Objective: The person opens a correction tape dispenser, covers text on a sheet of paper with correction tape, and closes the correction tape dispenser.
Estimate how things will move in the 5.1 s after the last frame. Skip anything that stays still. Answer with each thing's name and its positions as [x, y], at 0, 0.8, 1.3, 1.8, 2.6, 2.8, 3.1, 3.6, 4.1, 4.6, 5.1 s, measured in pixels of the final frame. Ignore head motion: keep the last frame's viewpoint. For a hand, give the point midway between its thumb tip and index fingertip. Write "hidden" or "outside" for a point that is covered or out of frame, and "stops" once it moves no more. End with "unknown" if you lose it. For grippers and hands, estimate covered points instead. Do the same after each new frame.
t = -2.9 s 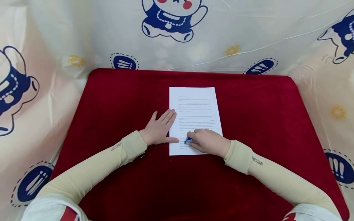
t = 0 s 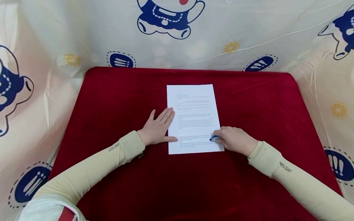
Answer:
blue and clear correction tape dispenser: [215, 139] [223, 138] [211, 139] [210, 140] [210, 143] [214, 143] [220, 143] [211, 142] [210, 143] [217, 142] [224, 141]
right hand: [212, 141] [219, 140] [210, 141] [207, 143] [209, 144] [212, 145] [217, 144] [208, 146] [208, 146] [214, 145] [222, 144]

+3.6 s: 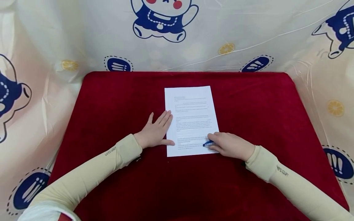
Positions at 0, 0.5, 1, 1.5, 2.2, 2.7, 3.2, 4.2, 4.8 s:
blue and clear correction tape dispenser: [209, 144] [208, 145] [215, 143] [221, 142] [194, 144] [182, 148] [180, 148] [195, 146] [198, 141]
right hand: [206, 147] [206, 147] [212, 147] [219, 145] [192, 147] [179, 151] [178, 150] [193, 149] [194, 143]

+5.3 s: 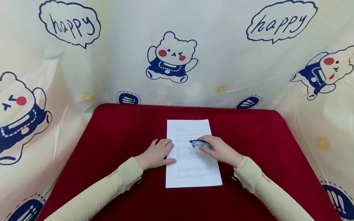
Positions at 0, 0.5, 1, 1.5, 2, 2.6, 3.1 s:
blue and clear correction tape dispenser: [201, 144] [197, 146] [196, 149] [197, 151] [199, 152] [202, 153] [231, 142]
left hand: [170, 153] [181, 151] [183, 155] [184, 157] [183, 154] [184, 154] [170, 149]
right hand: [193, 146] [188, 149] [187, 152] [188, 153] [191, 155] [197, 155] [225, 142]

